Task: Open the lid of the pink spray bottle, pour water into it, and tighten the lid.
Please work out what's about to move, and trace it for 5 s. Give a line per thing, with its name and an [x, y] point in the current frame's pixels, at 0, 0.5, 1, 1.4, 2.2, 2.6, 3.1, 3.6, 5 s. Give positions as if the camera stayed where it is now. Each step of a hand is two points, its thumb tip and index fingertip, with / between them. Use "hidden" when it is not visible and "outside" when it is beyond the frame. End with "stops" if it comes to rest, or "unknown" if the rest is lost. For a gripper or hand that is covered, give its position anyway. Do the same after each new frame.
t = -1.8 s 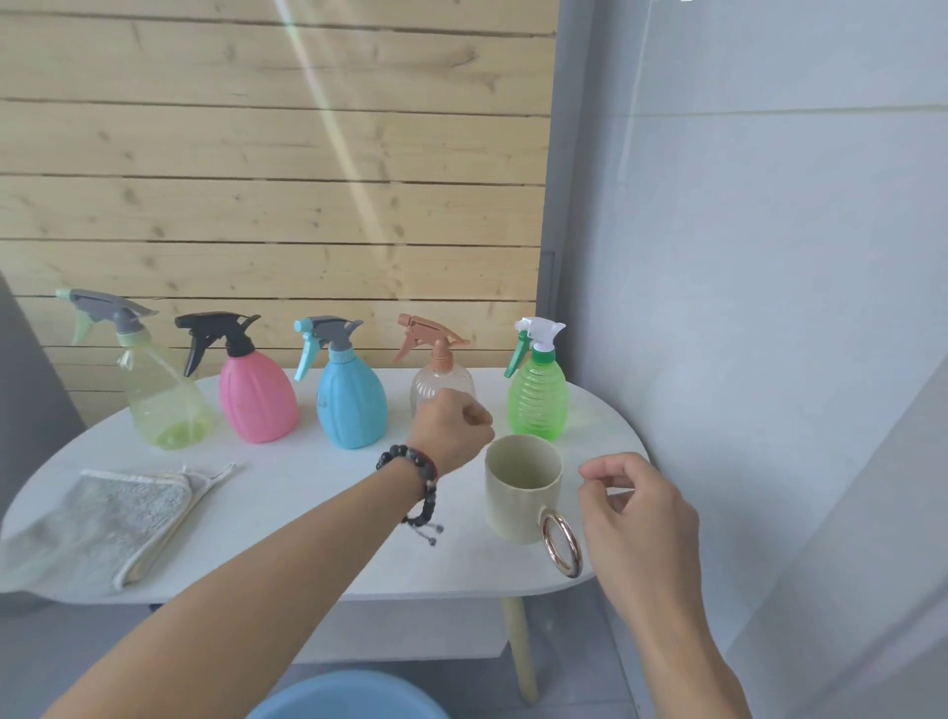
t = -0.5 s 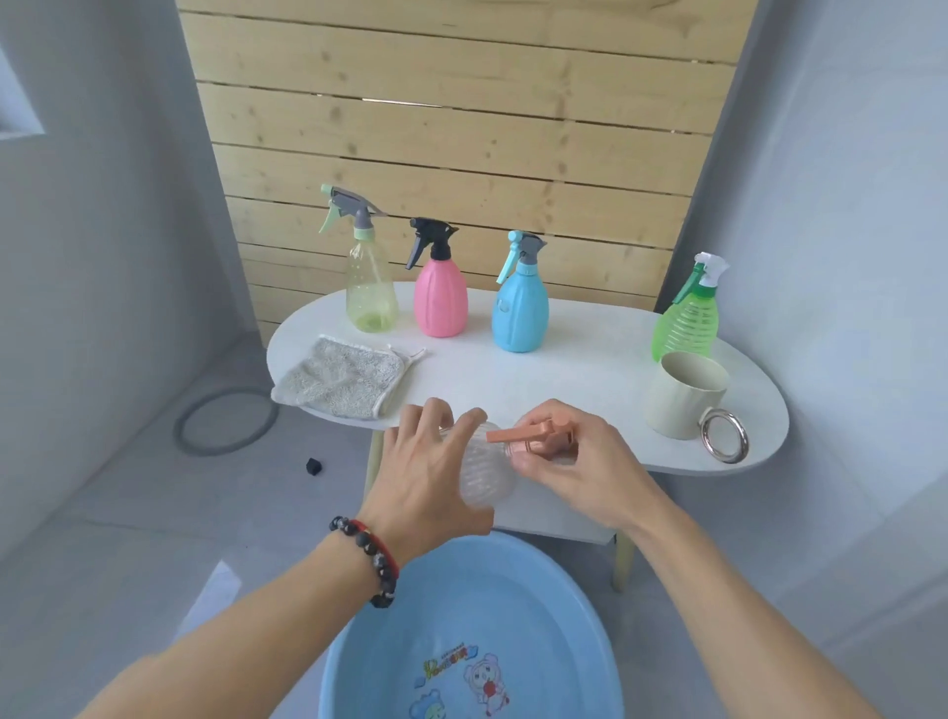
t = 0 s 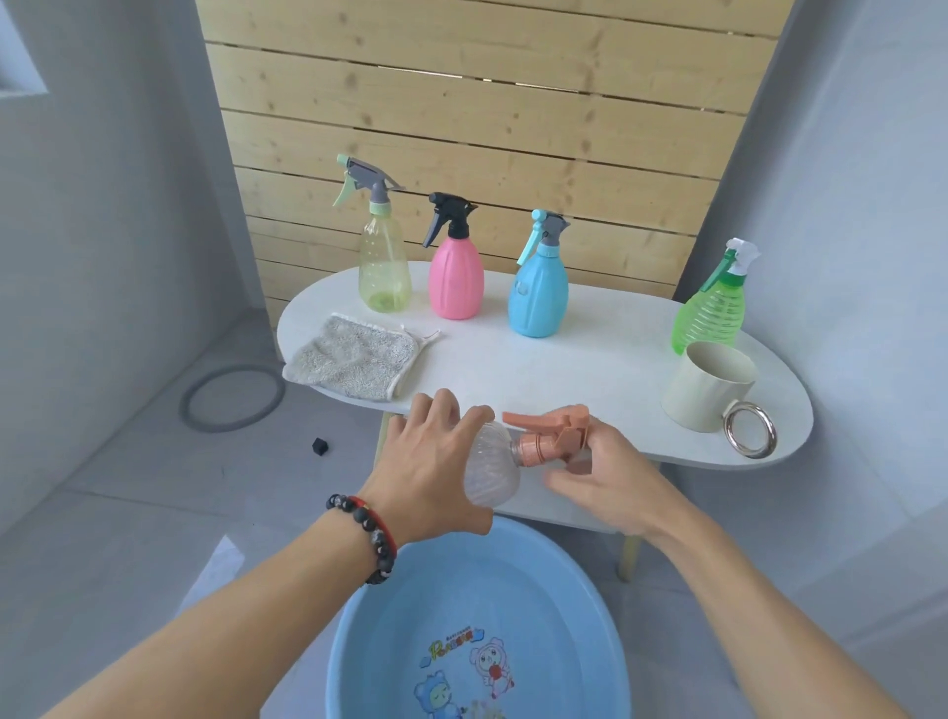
clear pink ribbed bottle: [486, 464] [434, 448] [424, 456] [428, 463] [465, 492] [459, 516] [444, 554] [430, 558] [474, 569]
salmon pink spray head with tube: [554, 436] [643, 395] [618, 394] [604, 402] stops
cream mug with metal ring handle: [711, 387] [711, 387] [711, 387] [711, 387] [710, 393] [601, 486] [540, 633] [512, 658] [552, 524]
left hand: [484, 518]/[488, 416] [447, 492]/[424, 389] [439, 496]/[406, 398] [447, 501]/[413, 404] [482, 518]/[459, 436] [468, 542]/[457, 462] [448, 586]/[441, 498] [434, 591]/[430, 502] [474, 598]/[476, 510]
right hand: [537, 464]/[517, 426] [604, 407]/[595, 394] [594, 381]/[609, 360] [595, 382]/[631, 396] [747, 419]/[739, 440] [666, 501]/[671, 550] [563, 672]/[551, 671] [538, 672]/[538, 702] [596, 520]/[615, 548]

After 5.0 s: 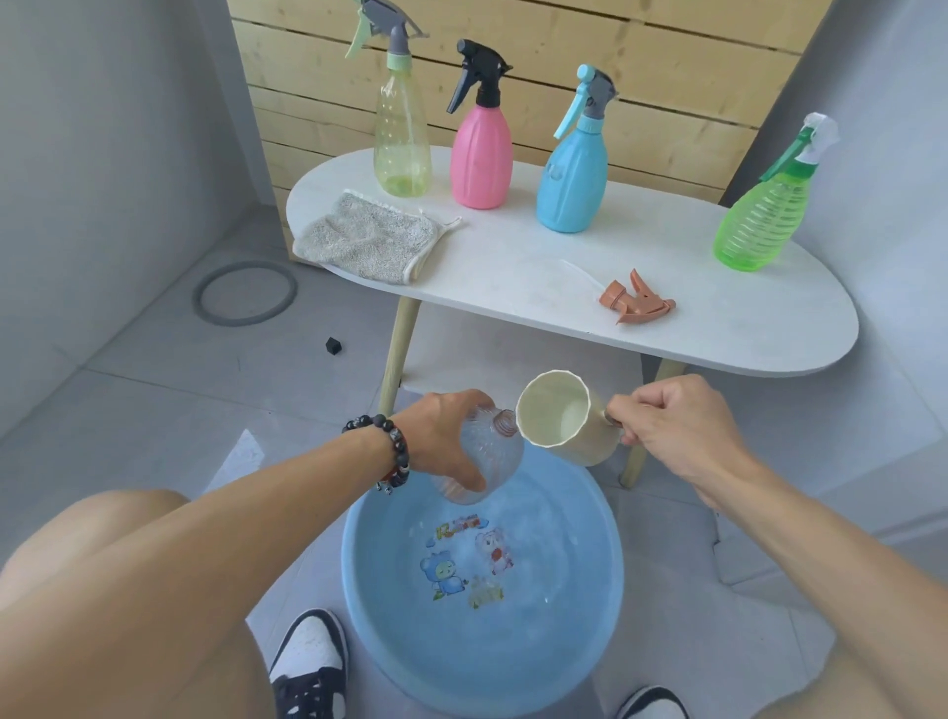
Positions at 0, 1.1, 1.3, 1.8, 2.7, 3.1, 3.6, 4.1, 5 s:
clear pink ribbed bottle: [486, 452] [477, 482] [478, 487] [478, 491] [484, 494] [487, 493] [487, 487] [456, 453] [444, 448]
cream mug with metal ring handle: [567, 417] [566, 427] [568, 427] [568, 422] [569, 414] [565, 409] [552, 401] [528, 492] [529, 496]
left hand: [485, 478]/[490, 400] [472, 510]/[487, 433] [473, 511]/[488, 435] [478, 516]/[489, 437] [492, 517]/[496, 440] [495, 517]/[496, 439] [499, 511]/[487, 453] [472, 473]/[442, 415] [465, 466]/[428, 422]
right hand: [616, 409]/[632, 438] [610, 419]/[659, 436] [612, 422]/[659, 435] [605, 415]/[656, 436] [608, 417]/[635, 441] [603, 414]/[621, 441] [598, 413]/[613, 441] [555, 488]/[557, 501] [571, 498]/[567, 524]

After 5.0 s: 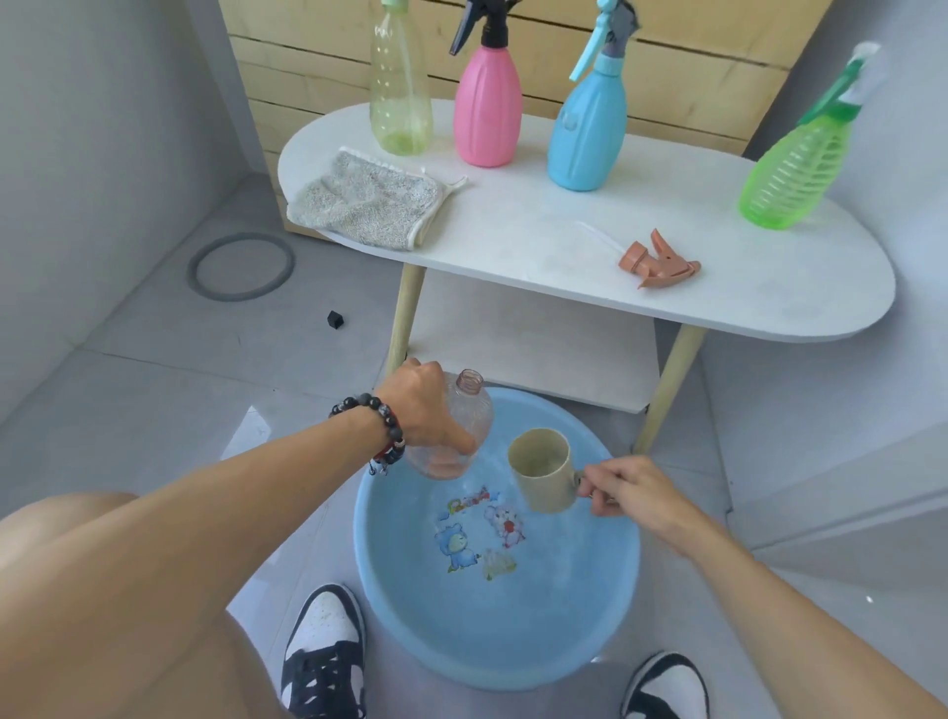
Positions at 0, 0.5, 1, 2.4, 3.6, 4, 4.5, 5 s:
clear pink ribbed bottle: [456, 424] [484, 421] [493, 440] [496, 450] [497, 459] [472, 457] [451, 459] [448, 455]
cream mug with metal ring handle: [544, 470] [586, 377] [572, 375] [587, 376] [575, 362] [544, 435] [543, 491] [513, 502]
left hand: [479, 442]/[438, 397] [491, 450]/[480, 377] [505, 468]/[492, 389] [508, 483]/[497, 409] [510, 486]/[498, 420] [486, 483]/[470, 417] [464, 484]/[451, 404] [460, 480]/[451, 403]
right hand: [588, 471]/[585, 499] [646, 365]/[651, 409] [627, 372]/[647, 413] [638, 381]/[655, 416] [611, 392]/[631, 413] [564, 420]/[598, 444] [564, 532]/[549, 528] [553, 506]/[553, 527]

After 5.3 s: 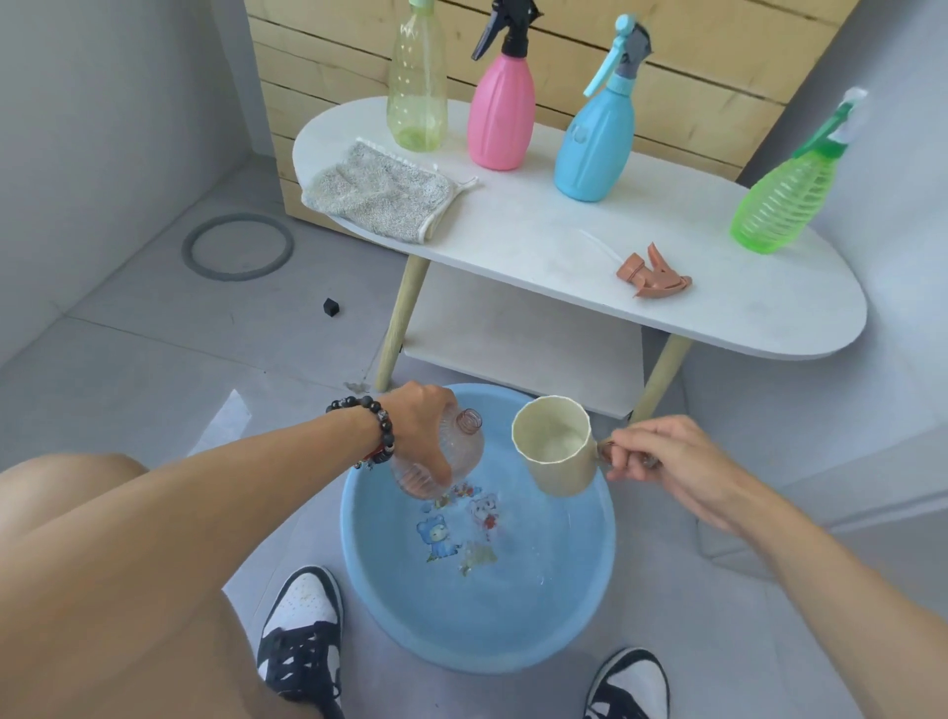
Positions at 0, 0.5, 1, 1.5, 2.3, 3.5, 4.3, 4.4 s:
clear pink ribbed bottle: [449, 448] [481, 444] [481, 456] [484, 464] [487, 466] [493, 471] stops
cream mug with metal ring handle: [555, 445] [590, 410] [569, 410] [569, 416] [579, 410] [580, 409] stops
left hand: [454, 479]/[454, 408] [485, 472]/[485, 397] [489, 482]/[490, 411] [489, 489]/[494, 420] [492, 491]/[497, 419] [499, 500]/[504, 427] stops
right hand: [611, 437]/[614, 472] [646, 417]/[651, 446] [618, 412]/[643, 439] [609, 415]/[646, 448] [623, 415]/[640, 443] [625, 410]/[639, 443] [625, 402]/[633, 440] [628, 401]/[633, 438]

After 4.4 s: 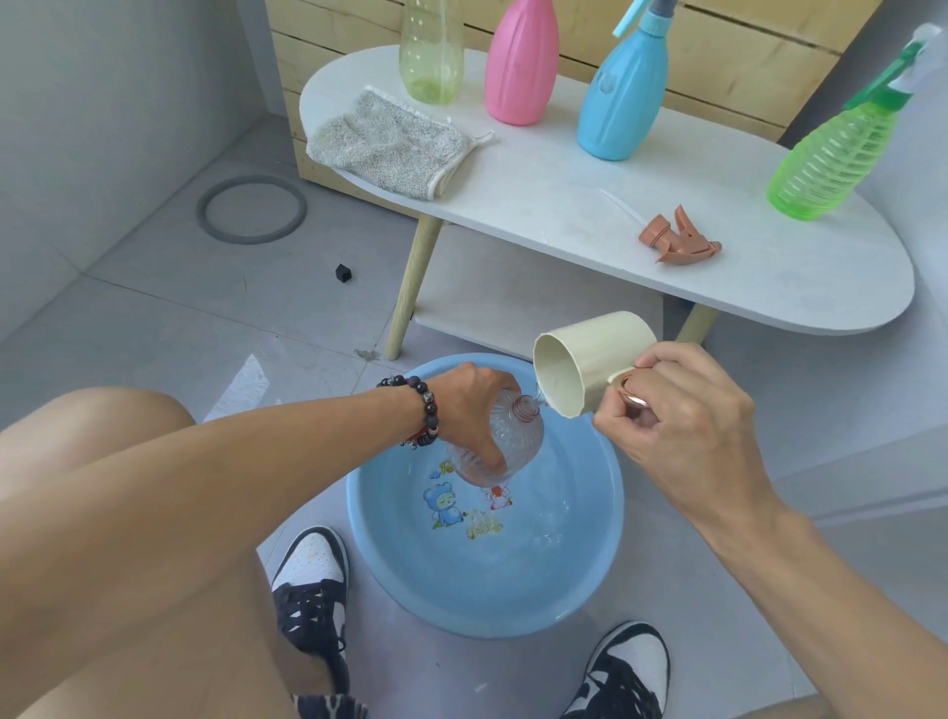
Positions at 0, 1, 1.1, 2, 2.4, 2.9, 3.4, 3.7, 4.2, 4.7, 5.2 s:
clear pink ribbed bottle: [505, 437] [478, 405] [479, 402] [578, 325] [595, 313] [598, 298] [560, 285] [541, 303] [510, 300] [516, 323] [559, 345]
salmon pink spray head with tube: [680, 240] [680, 240] [680, 240] [680, 240] [680, 240] [665, 237] [787, 204] [836, 234] [772, 281] [687, 310] [639, 295]
cream mug with metal ring handle: [594, 363] [585, 404] [588, 405] [841, 230] [819, 240] [827, 229] stops
left hand: [508, 466]/[516, 391] [485, 436]/[480, 356] [485, 433]/[481, 356] [610, 345]/[591, 274] [634, 340]/[609, 261] [622, 326]/[610, 236] [589, 309]/[571, 233] [572, 325]/[551, 243] [542, 315]/[513, 239] [530, 354]/[521, 272] [572, 380]/[572, 287]
right hand: [643, 370]/[646, 410] [616, 450]/[623, 463] [615, 449]/[625, 466] [933, 259]/[880, 289] [884, 265]/[833, 293] [639, 275]/[657, 230] [759, 202]/[761, 191] [787, 229]/[799, 207] [760, 277]/[745, 249] [720, 284]/[680, 277] [626, 314]/[612, 287]

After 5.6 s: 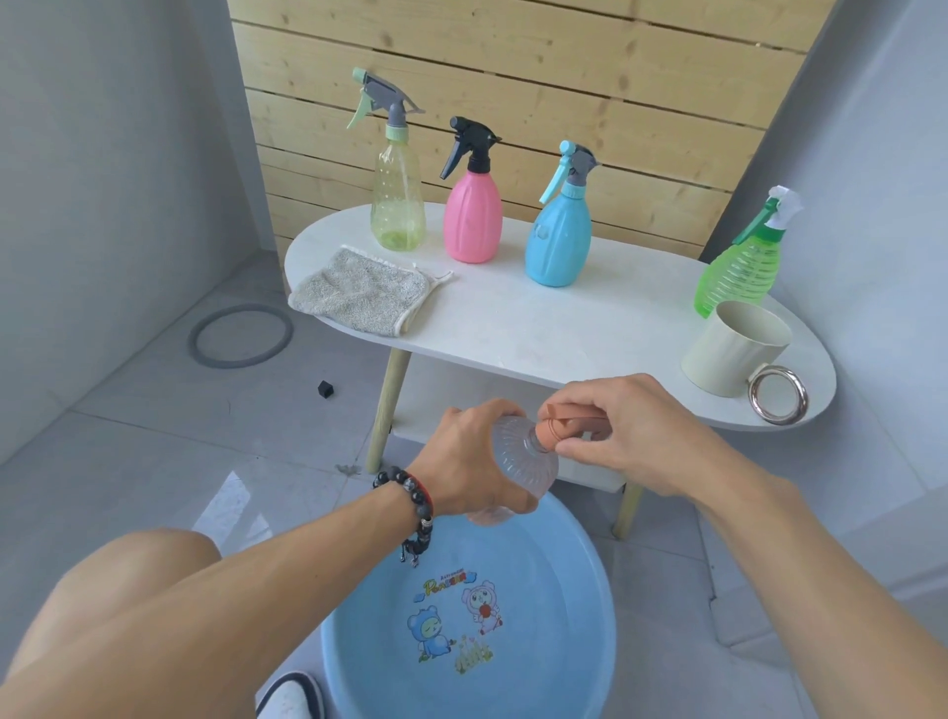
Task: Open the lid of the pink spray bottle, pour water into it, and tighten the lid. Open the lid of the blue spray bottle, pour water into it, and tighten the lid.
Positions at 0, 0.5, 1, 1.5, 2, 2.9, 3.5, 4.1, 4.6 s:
clear pink ribbed bottle: [518, 464] [520, 469] [524, 478] [525, 477] [515, 475] [561, 375] [608, 291] [644, 264] [646, 270]
salmon pink spray head with tube: [573, 427] [568, 422] [568, 433] [570, 435] [563, 439] [613, 296] [650, 208] [683, 199] [673, 206]
left hand: [540, 496]/[529, 407] [542, 501]/[526, 419] [541, 515]/[532, 434] [543, 517]/[533, 426] [531, 512]/[522, 422] [601, 392]/[568, 313] [646, 286]/[604, 243] [680, 264]/[640, 231] [672, 270]/[619, 226]
right hand: [563, 444]/[547, 425] [527, 422]/[555, 437] [525, 433]/[579, 459] [530, 441]/[580, 446] [544, 451]/[588, 455] [729, 249]/[670, 301] [705, 339]/[684, 357] [760, 314]/[746, 334] [761, 313]/[744, 332]

